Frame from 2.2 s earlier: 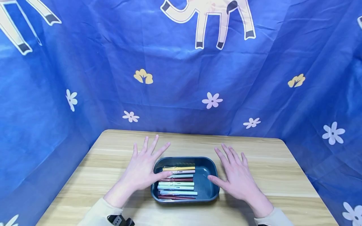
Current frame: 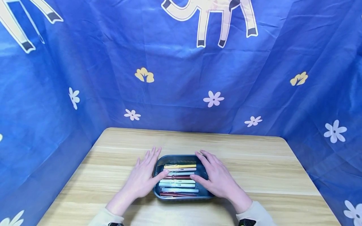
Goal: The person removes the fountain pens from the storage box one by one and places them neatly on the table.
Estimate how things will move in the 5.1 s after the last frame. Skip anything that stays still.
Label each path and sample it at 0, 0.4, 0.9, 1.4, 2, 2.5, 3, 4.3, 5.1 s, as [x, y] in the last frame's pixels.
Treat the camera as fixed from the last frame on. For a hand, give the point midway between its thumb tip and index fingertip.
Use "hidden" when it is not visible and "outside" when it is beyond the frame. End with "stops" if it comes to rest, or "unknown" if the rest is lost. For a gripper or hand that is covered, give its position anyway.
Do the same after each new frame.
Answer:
right hand: [183, 164] [180, 164] [179, 166] [178, 165] [178, 165] [178, 166] [178, 169] [179, 171] [176, 167]

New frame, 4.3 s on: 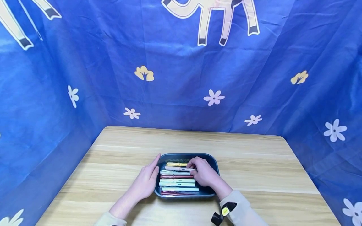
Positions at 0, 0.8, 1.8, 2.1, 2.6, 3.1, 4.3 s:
pale pink fountain pen: [180, 169] [178, 166] [180, 164] [180, 163] [182, 162] [185, 160] [202, 156]
right hand: [180, 170] [177, 166] [179, 162] [180, 162] [181, 160] [186, 158] [204, 154]

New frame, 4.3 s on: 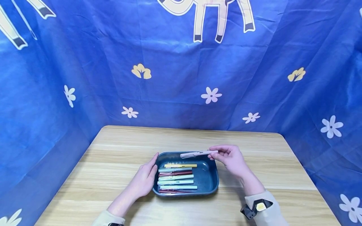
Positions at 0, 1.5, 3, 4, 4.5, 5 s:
pale pink fountain pen: [199, 154] [229, 151] [234, 160] stops
right hand: [201, 152] [231, 152] [235, 160] stops

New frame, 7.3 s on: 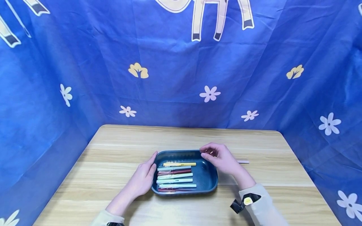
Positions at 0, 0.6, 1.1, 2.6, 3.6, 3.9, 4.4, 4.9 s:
yellow fountain pen: [180, 164] [180, 164] [180, 164] [179, 164] [178, 159] [179, 158] [184, 155] [192, 152]
right hand: [192, 154] [182, 160] [178, 162] [178, 165] [175, 157] [177, 156] [184, 152] [192, 150]

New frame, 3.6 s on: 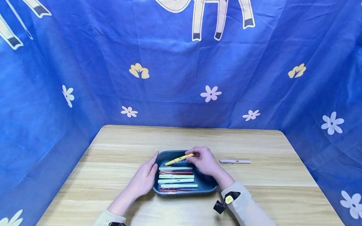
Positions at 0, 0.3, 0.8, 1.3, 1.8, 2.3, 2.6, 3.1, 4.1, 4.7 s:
yellow fountain pen: [179, 159] [180, 158] [185, 155] [193, 152] [200, 151] [209, 150] [215, 149] [223, 151] [238, 159] [238, 165]
right hand: [176, 157] [178, 156] [185, 152] [193, 150] [201, 149] [211, 149] [217, 149] [226, 151] [240, 159] [239, 165]

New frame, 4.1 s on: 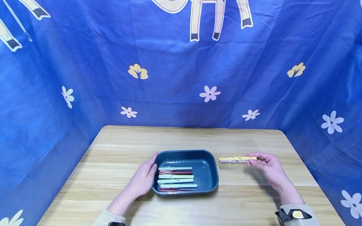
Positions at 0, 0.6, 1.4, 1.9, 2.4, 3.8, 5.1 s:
yellow fountain pen: [238, 159] [237, 165] stops
right hand: [240, 159] [239, 165] [237, 167] [238, 167] [238, 167] [229, 158] [181, 163]

